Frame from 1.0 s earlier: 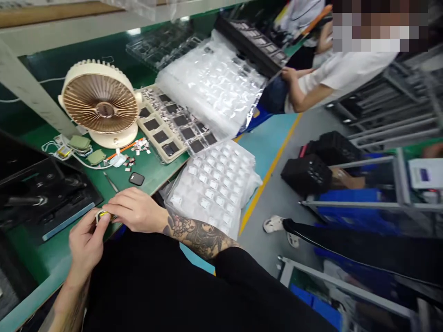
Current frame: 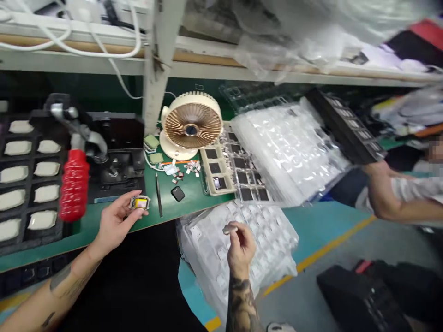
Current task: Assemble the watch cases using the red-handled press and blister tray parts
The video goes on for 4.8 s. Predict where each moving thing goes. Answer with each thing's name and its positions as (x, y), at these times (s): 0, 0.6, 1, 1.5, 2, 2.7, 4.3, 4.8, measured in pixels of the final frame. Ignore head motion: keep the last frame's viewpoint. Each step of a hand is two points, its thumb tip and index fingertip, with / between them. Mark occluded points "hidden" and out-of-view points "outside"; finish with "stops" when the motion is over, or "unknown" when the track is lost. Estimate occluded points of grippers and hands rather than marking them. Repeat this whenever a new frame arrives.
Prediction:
black tweezers: (159, 196) (159, 196) (159, 196) (159, 196) (159, 196) hidden hidden (175, 203)
cream watch case: (140, 202) (141, 201) (147, 200) (130, 201) (113, 216) hidden hidden hidden
cream watch case: hidden hidden hidden hidden (91, 183) (135, 187) outside outside
cream watch case: hidden outside outside outside outside outside outside (24, 164)
cream watch back cover: (228, 229) (141, 198) (147, 198) (128, 199) (110, 216) hidden hidden hidden
left hand: (143, 206)/(142, 191) (139, 208)/(142, 192) (135, 205)/(143, 195) (129, 210)/(131, 195) (112, 226)/(114, 208) (108, 188)/(116, 179) outside unknown
right hand: (231, 227)/(228, 222) (145, 210)/(139, 196) (145, 204)/(144, 199) (109, 192)/(121, 177) (119, 192)/(111, 187) (138, 196)/(129, 180) (152, 192)/(152, 183) (161, 201)/(154, 193)

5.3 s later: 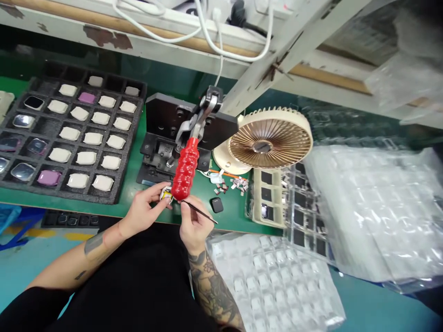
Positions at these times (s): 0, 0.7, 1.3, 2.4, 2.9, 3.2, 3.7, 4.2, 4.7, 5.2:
black tweezers: (198, 210) (209, 208) (405, 217) (198, 196) stops
cream watch case: (167, 195) (165, 193) (186, 208) (182, 202) (184, 200) (188, 207) (185, 206) (179, 198) (182, 204) (180, 201)
left hand: (170, 201)/(171, 185) (168, 197)/(168, 180) (182, 209)/(185, 200) (179, 206)/(177, 196) (181, 203)/(177, 193) (187, 212)/(188, 208) (186, 211)/(183, 212) (179, 202)/(177, 201) (180, 204)/(176, 189) (179, 206)/(180, 189)
right hand: (183, 204)/(179, 198) (189, 201)/(188, 195) (371, 194)/(374, 182) (295, 180)/(286, 182) (306, 187)/(301, 185) (229, 205)/(229, 200) (190, 209)/(188, 203) (189, 229)/(195, 216) (219, 251)/(220, 244) (215, 232)/(217, 223)

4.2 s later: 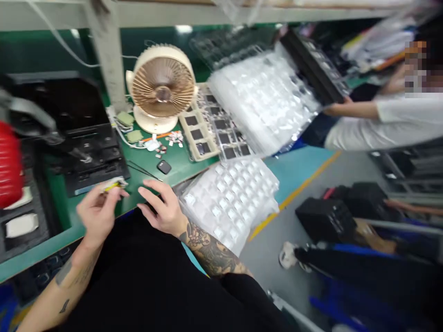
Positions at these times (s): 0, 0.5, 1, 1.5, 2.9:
cream watch case: (114, 185) (119, 187) (121, 187) (101, 187) (89, 206)
cream watch back cover: hidden hidden (160, 183) (109, 185) (88, 204)
left hand: (122, 188)/(122, 188) (125, 189)/(114, 178) (123, 191)/(120, 175) (107, 194)/(101, 176) (96, 213)/(89, 201)
right hand: (146, 204)/(141, 190) (193, 200)/(191, 194) (165, 192)/(161, 184) (118, 192)/(106, 182) unknown

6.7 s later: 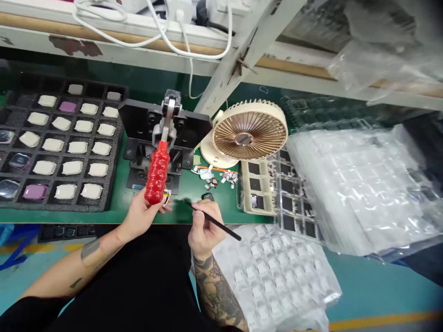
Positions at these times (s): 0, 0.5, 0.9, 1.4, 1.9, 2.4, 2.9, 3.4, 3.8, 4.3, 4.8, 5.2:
black tweezers: (213, 220) (194, 216) (194, 198) (198, 200) (381, 177) (193, 205) (301, 151) (315, 131) (314, 169) (190, 192) stops
cream watch case: (166, 196) (148, 189) (145, 191) (146, 190) (186, 207) (191, 208) (213, 227) (221, 221) (229, 216) (215, 220) (185, 211) (187, 209)
left hand: (168, 196)/(165, 189) (165, 195)/(165, 183) (164, 196)/(164, 185) (155, 189)/(160, 181) (164, 201)/(164, 192) stops
right hand: (194, 210)/(191, 205) (174, 206)/(172, 198) (174, 199)/(172, 194) (182, 198)/(181, 194) (360, 172)/(357, 165) (195, 207)/(193, 198) (294, 150)/(287, 148) (300, 132)/(291, 133) (311, 164)/(306, 152) (234, 191)/(228, 182) (279, 167)/(271, 168) (278, 169)/(270, 170)

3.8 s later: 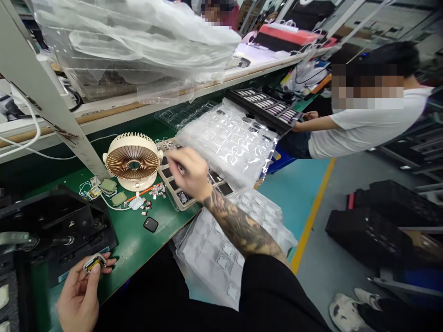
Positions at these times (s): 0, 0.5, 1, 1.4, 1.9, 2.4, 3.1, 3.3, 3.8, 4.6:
black tweezers: (176, 163) (123, 232) stops
cream watch case: (94, 264) (97, 262) (96, 263) (97, 262) (97, 261) (107, 262) (96, 270) (95, 270) (91, 276) (96, 271)
left hand: (100, 263)/(98, 255) (102, 263)/(99, 253) (98, 267)/(99, 255) (100, 266)/(100, 255) (100, 265)/(95, 256) (111, 266)/(114, 259) (100, 268)/(104, 265) (100, 269)/(101, 275) (96, 274)/(94, 290) (103, 272)/(97, 261)
right hand: (169, 163)/(163, 157) (155, 205)/(149, 200) (179, 163)/(179, 165) (180, 164)/(180, 167) (177, 167)/(175, 163) (122, 248)/(112, 249) (101, 280)/(82, 262) (107, 274)/(85, 262) (102, 285)/(91, 274) (216, 233)/(216, 220)

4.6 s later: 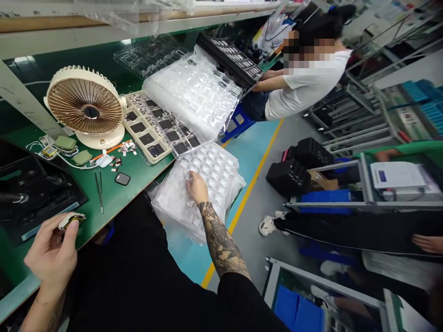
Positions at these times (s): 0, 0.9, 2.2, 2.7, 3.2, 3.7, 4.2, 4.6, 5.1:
cream watch case: (71, 220) (68, 218) (44, 227) (42, 233) (40, 232) (38, 233) (41, 234) (42, 236) (14, 241)
cream watch back cover: hidden (86, 206) (43, 225) (40, 231) (39, 231) (38, 233) (40, 233) (42, 236) (13, 240)
left hand: (80, 221)/(70, 213) (72, 224)/(64, 209) (43, 234)/(39, 220) (41, 239)/(30, 233) (30, 238)/(40, 228) (47, 239)/(27, 225) (45, 240)/(33, 227) (50, 239)/(41, 229) (24, 246)/(4, 235)
right hand: (189, 182)/(189, 172) (95, 210)/(88, 200) (58, 224)/(43, 223) (48, 226)/(42, 230) (45, 230)/(42, 231) (35, 222)/(57, 224) (33, 235)/(60, 231) unknown

